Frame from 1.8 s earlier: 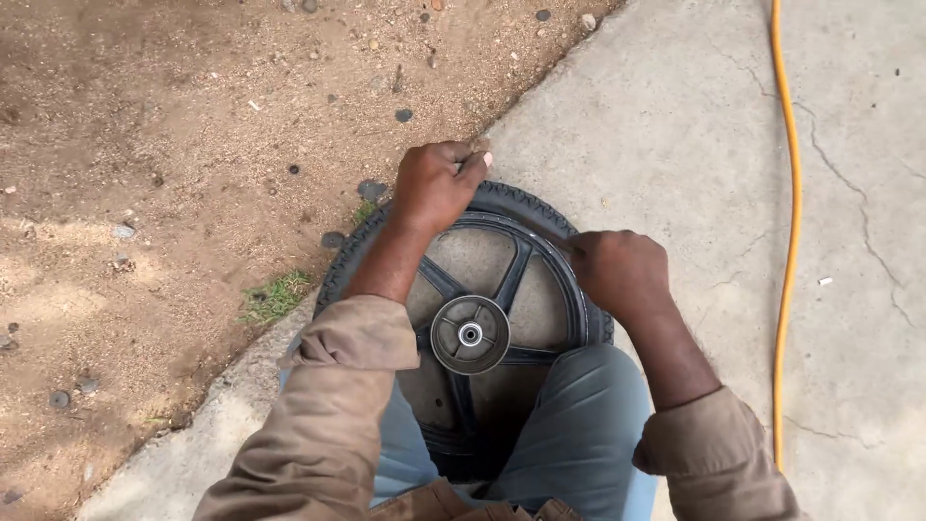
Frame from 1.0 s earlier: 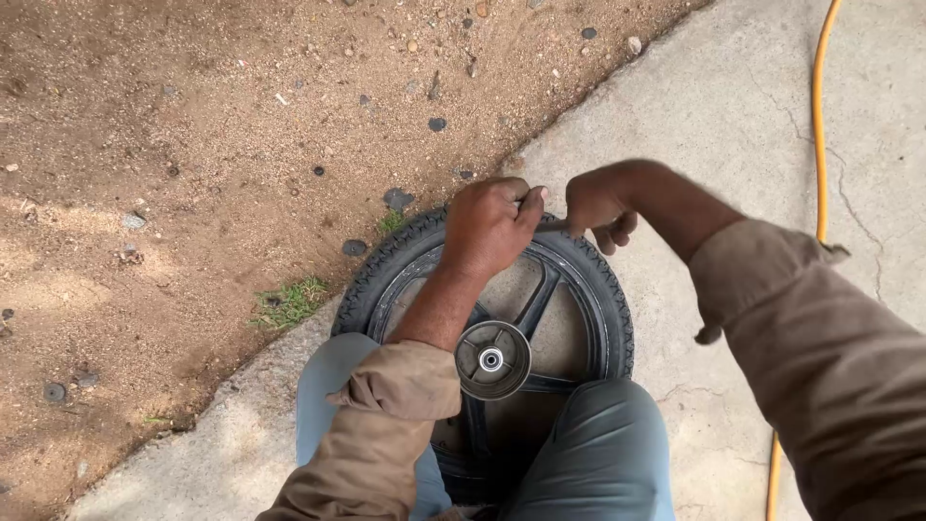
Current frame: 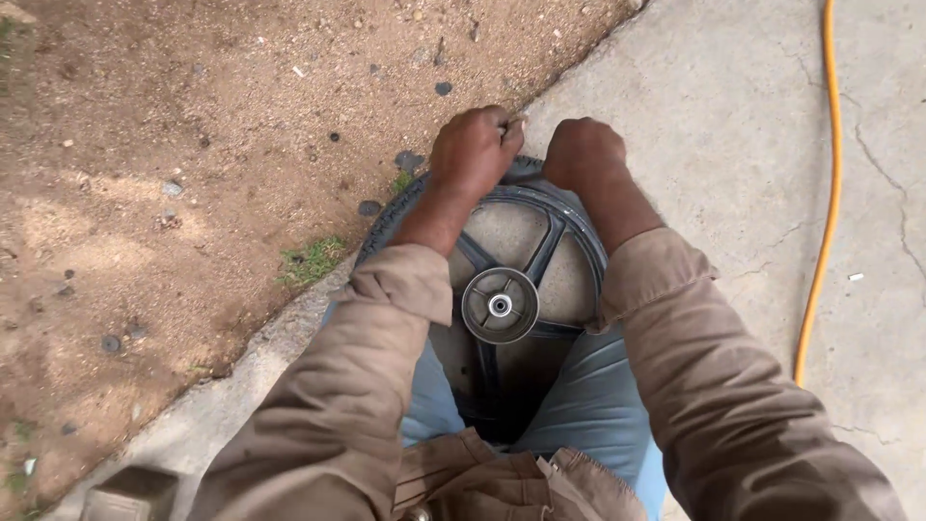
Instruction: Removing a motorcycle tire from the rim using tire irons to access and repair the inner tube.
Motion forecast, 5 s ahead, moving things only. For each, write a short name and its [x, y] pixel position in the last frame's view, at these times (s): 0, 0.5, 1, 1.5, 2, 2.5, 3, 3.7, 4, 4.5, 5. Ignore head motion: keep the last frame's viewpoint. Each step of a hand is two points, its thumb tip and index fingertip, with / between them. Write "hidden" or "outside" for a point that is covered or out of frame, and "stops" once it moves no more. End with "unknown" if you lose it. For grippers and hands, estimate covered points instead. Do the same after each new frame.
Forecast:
motorcycle wheel with black tire: [499, 305] [499, 305] [499, 305] [499, 305] [499, 305] [499, 305] [499, 305] [503, 273] [496, 264] [495, 272] [497, 281]
straight steel tire iron: [538, 177] [545, 159] [532, 145] [531, 167] [545, 177] [576, 203] [571, 204] [620, 277] [600, 295] [572, 288] [522, 272]
loop-handled tire iron: [503, 132] [490, 150] [499, 149] [510, 148] [489, 129] [395, 190] [383, 156] [588, 328] [573, 356] [559, 340] [526, 331]
left hand: [519, 123]/[504, 127] [513, 108]/[497, 98] [510, 113]/[512, 106] [508, 151]/[501, 146] [494, 136]/[483, 126] [315, 179]/[318, 189] [329, 210]/[329, 217] [514, 372]/[478, 352] [494, 354]/[471, 343] [429, 317]/[419, 304] [444, 299]/[423, 283]
right hand: [554, 170]/[565, 168] [558, 143]/[569, 115] [541, 150]/[565, 150] [545, 180]/[554, 187] [561, 186]/[578, 184] [611, 228]/[626, 229] [566, 261]/[563, 277] [587, 319]/[581, 321] [569, 348]/[567, 346] [553, 336]/[550, 333] [522, 329]/[520, 323]

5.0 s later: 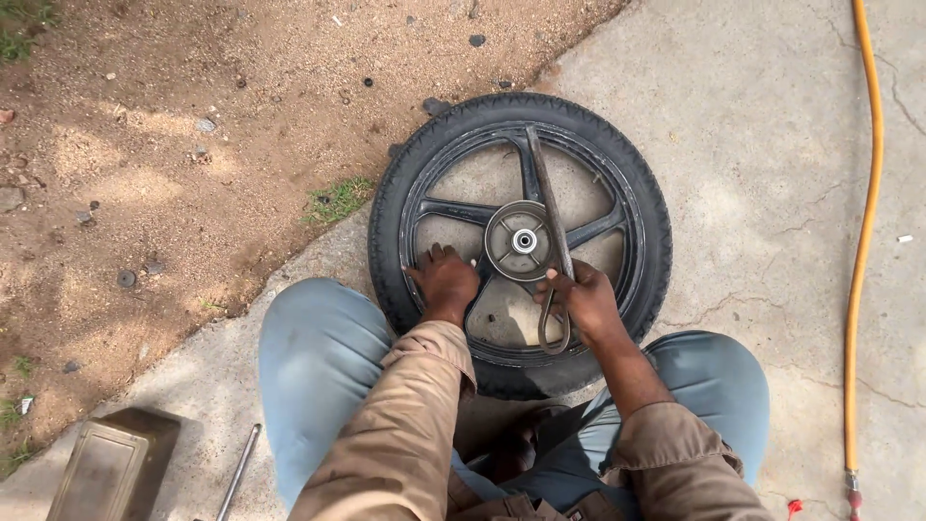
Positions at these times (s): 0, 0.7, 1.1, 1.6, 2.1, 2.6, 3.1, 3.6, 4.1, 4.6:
straight steel tire iron: [551, 214] [529, 186] [563, 138] [534, 75] [509, 57] [517, 90] [520, 126] [523, 200] [614, 217] [642, 272]
loop-handled tire iron: [554, 275] [538, 232] [449, 197] [437, 132] [432, 118] [440, 124] [438, 121] [449, 179] [574, 257] [619, 305]
left hand: [470, 257]/[449, 244] [543, 264]/[525, 279] [454, 241]/[433, 213] [439, 157]/[429, 161] [442, 143]/[424, 152] [448, 150]/[434, 154] [447, 148]/[435, 154] [466, 210]/[444, 197] [573, 332]/[560, 287] [350, 268]/[366, 292]
right hand: [551, 270]/[547, 269] [543, 236]/[540, 244] [591, 157]/[591, 153] [544, 54]/[559, 48] [505, 27]/[524, 17] [541, 83]/[550, 77] [545, 132]/[552, 136] [539, 250]/[547, 245] [594, 240]/[569, 242] [618, 302]/[613, 309]

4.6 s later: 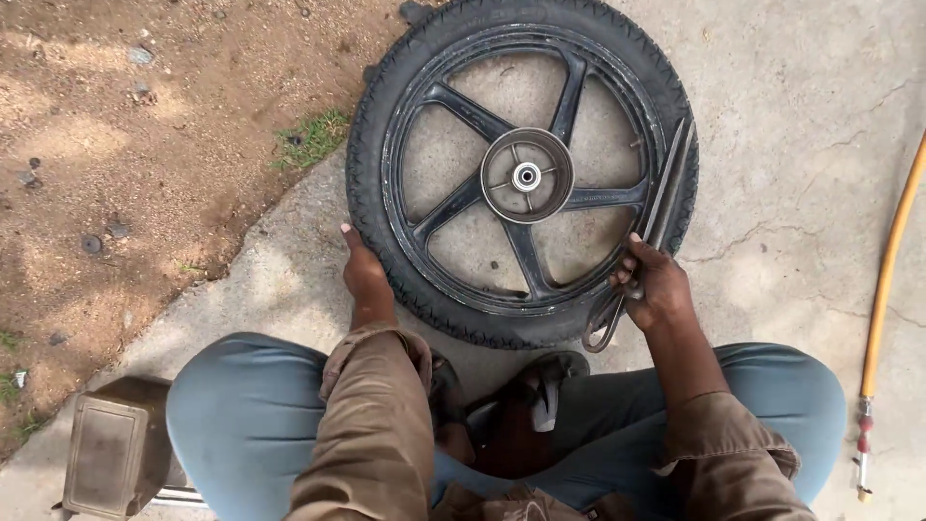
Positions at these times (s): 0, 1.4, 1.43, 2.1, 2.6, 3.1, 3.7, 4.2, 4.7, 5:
motorcycle wheel with black tire: [525, 175] [711, 153] [710, 153] [725, 175] [518, 176] [434, 243] [210, 243] [188, 242] [309, 193] [505, 157]
straight steel tire iron: [664, 205] [814, 284] [821, 286] [845, 299] [832, 292] [769, 246] [719, 242] [713, 243] [695, 241] [709, 258]
loop-handled tire iron: [638, 243] [760, 297] [765, 299] [786, 299] [771, 295] [721, 271] [684, 274] [680, 278] [664, 275] [672, 283]
left hand: [349, 223]/[368, 248] [639, 264]/[589, 74] [630, 269]/[585, 80] [548, 313]/[535, 112] [294, 303]/[253, 132] [409, 405]/[269, 191] outside outside [77, 335]/outside [476, 200]/outside
right hand: [637, 241]/[632, 248] [754, 293]/[737, 307] [756, 294]/[738, 308] [799, 288]/[767, 297] [783, 282]/[757, 296] [709, 269]/[698, 286] [675, 270]/[671, 283] [672, 280]/[667, 294] [653, 277]/[648, 290] [664, 278]/[657, 292]

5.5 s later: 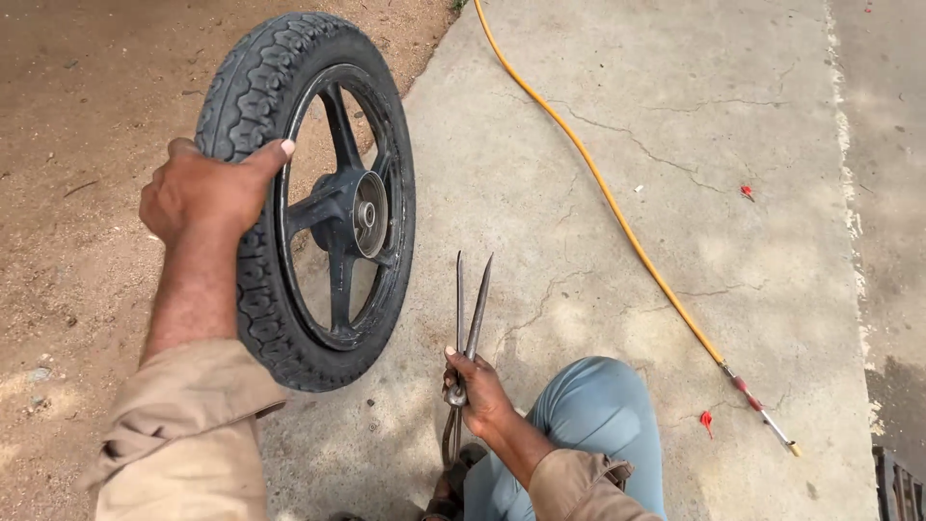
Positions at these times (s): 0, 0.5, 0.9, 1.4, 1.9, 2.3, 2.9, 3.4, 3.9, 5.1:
motorcycle wheel with black tire: [321, 205] [301, 198] [293, 273] [196, 369] outside [11, 513] outside [100, 430] [327, 285] [292, 273]
straight steel tire iron: [475, 326] [491, 307] [513, 284] [457, 252] [344, 232] [302, 284] [298, 304] [356, 295] [506, 228] [450, 278]
loop-handled tire iron: [459, 355] [470, 324] [472, 311] [386, 301] [280, 321] [271, 350] [225, 369] [286, 337] [312, 294] [216, 492]
left hand: [282, 156]/[188, 161] [307, 163]/[214, 159] [145, 365]/[76, 308] [99, 478]/outside outside outside [2, 465]/outside [204, 373]/[86, 317] [255, 357]/[142, 299] [226, 298]/[173, 190]
right hand: [449, 348]/[454, 361] [463, 322]/[465, 336] [478, 310]/[478, 301] [418, 332]/[419, 324] [318, 333]/[315, 325] [310, 361]/[316, 369] [272, 332]/[276, 351] [324, 317]/[315, 315] [418, 263]/[408, 256] [509, 321]/[528, 304]

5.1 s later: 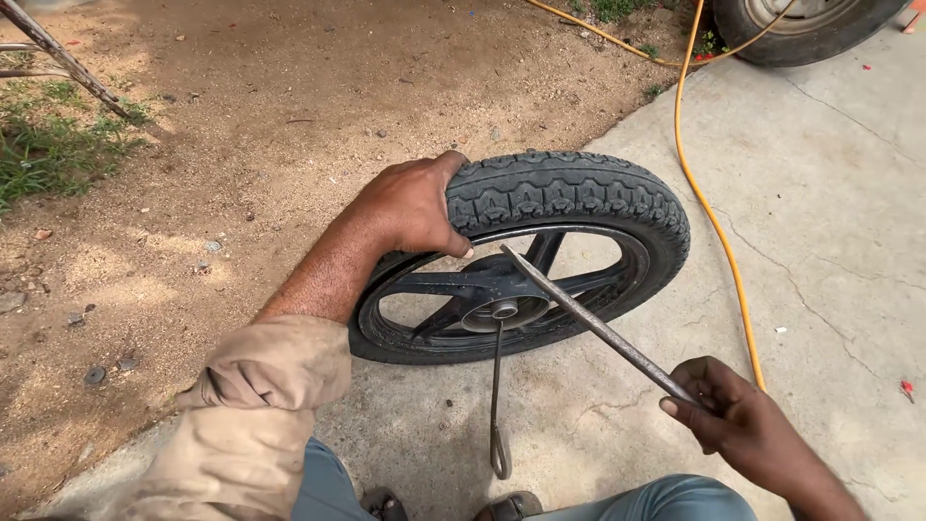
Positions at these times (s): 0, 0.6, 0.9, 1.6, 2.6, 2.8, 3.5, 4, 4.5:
motorcycle wheel with black tire: [514, 269] [525, 274] [520, 275] [517, 248] [488, 232] [499, 233] [528, 248] [533, 252] [521, 257]
straight steel tire iron: [608, 336] [687, 283] [689, 267] [629, 263] [569, 264] [568, 233] [586, 226] [583, 230] [564, 199]
loop-handled tire iron: [496, 401] [496, 401] [496, 401] [496, 401] [521, 409] [525, 407] [483, 337] [476, 256] [547, 233]
left hand: [462, 264]/[459, 168] [492, 256]/[493, 179] [511, 256]/[509, 183] [515, 141]/[486, 96] [509, 442]/[503, 435] [530, 423]/[526, 425] [448, 335]/[455, 314] [421, 242]/[426, 253] [503, 232]/[472, 254]
right hand: [658, 400]/[675, 394] [792, 327]/[786, 318] [755, 308]/[731, 276] [670, 329]/[679, 313] [623, 340]/[613, 295] [609, 284]/[604, 261] [627, 265]/[614, 248] [623, 269]/[612, 254] [602, 220]/[588, 210]

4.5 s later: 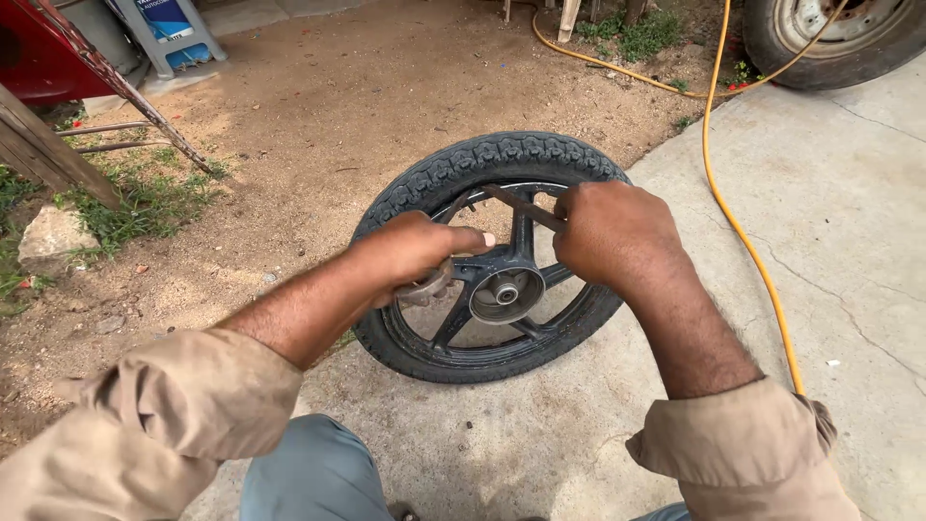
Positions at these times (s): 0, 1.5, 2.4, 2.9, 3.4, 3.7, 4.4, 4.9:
motorcycle wheel with black tire: [502, 269] [506, 269] [498, 291] [471, 256] [468, 256] [431, 288] [459, 319] [459, 319]
straight steel tire iron: [541, 216] [537, 187] [677, 201] [576, 241] [559, 195] [543, 221] [473, 337] [469, 336]
loop-handled tire iron: [441, 232] [458, 250] [404, 267] [417, 207] [404, 218] [361, 297] [306, 398] [301, 417]
left hand: [483, 247]/[459, 268] [489, 224]/[482, 213] [448, 202]/[428, 196] [382, 226]/[365, 215] [400, 279]/[385, 247] [328, 327]/[322, 330] [283, 425]/[277, 431] [275, 431]/[274, 440]
right hand: [575, 233]/[567, 225] [570, 200]/[572, 181] [631, 214]/[636, 243] [541, 259]/[542, 266] [521, 222]/[513, 227] [526, 254]/[519, 260] [462, 359]/[455, 376] [453, 359]/[445, 376]

